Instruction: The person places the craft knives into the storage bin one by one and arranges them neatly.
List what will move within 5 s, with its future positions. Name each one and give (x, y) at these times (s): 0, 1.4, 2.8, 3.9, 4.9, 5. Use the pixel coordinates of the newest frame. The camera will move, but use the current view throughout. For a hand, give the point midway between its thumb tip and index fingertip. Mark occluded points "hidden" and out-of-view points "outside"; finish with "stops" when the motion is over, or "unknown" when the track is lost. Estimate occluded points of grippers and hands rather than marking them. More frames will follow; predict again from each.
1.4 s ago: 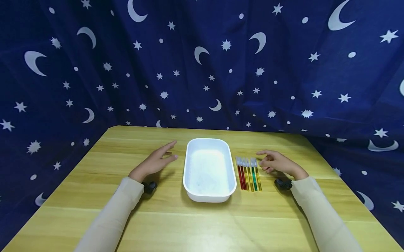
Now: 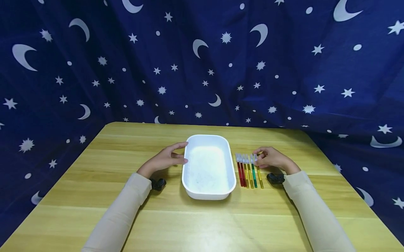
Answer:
gold craft knife with clear cap: (259, 172) (258, 166) (234, 159) (211, 156) (197, 161) (196, 161)
right hand: (259, 160) (260, 151) (235, 143) (212, 141) (199, 149) (198, 150)

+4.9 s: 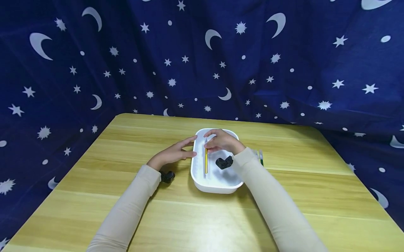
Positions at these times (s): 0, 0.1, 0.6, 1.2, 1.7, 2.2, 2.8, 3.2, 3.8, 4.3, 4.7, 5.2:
gold craft knife with clear cap: (206, 155) (206, 156) (202, 158) (199, 159) stops
right hand: (208, 144) (208, 144) (206, 145) (203, 149) (204, 147) (205, 141) (209, 136) (215, 134) (227, 131) (239, 129) (246, 129) (254, 131)

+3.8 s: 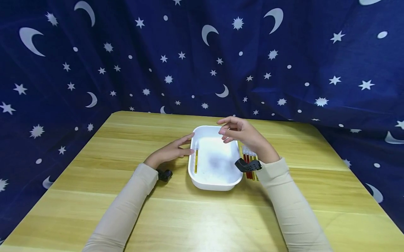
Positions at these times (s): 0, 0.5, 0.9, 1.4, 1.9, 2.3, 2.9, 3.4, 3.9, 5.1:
right hand: (224, 128) (236, 126) (244, 126) (252, 128) (258, 131) (262, 136) (263, 143) (263, 149) (262, 151) (267, 144)

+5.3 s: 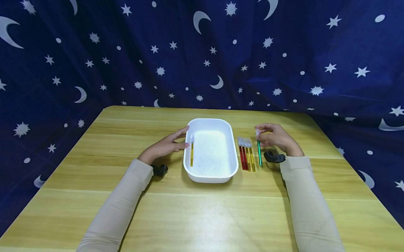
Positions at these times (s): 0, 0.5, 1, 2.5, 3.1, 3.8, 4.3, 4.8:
green craft knife with clear cap: (259, 148) (255, 145) (251, 144) (227, 144) (217, 145) (207, 147) (202, 148) (197, 149)
right hand: (262, 134) (259, 129) (254, 127) (228, 126) (218, 128) (209, 131) (204, 134) (200, 136)

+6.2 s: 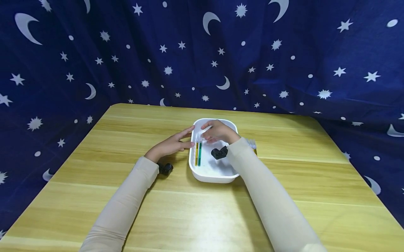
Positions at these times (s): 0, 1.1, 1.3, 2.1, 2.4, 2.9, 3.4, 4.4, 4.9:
right hand: (206, 134) (224, 120) (230, 118) (251, 118) (257, 120) (261, 126) (264, 133) (260, 144) (260, 145)

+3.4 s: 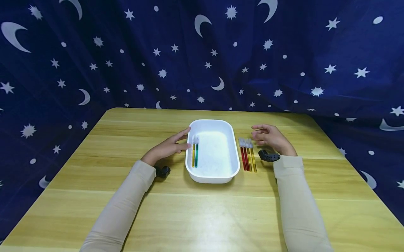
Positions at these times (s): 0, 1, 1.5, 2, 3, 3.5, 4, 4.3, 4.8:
gold craft knife with clear cap: (253, 155) (253, 155) (255, 156) (256, 152) (250, 144) (245, 143) (240, 144) (235, 144) (229, 145)
right hand: (258, 132) (255, 143) (256, 144) (258, 138) (253, 128) (248, 127) (243, 127) (238, 127) (231, 128)

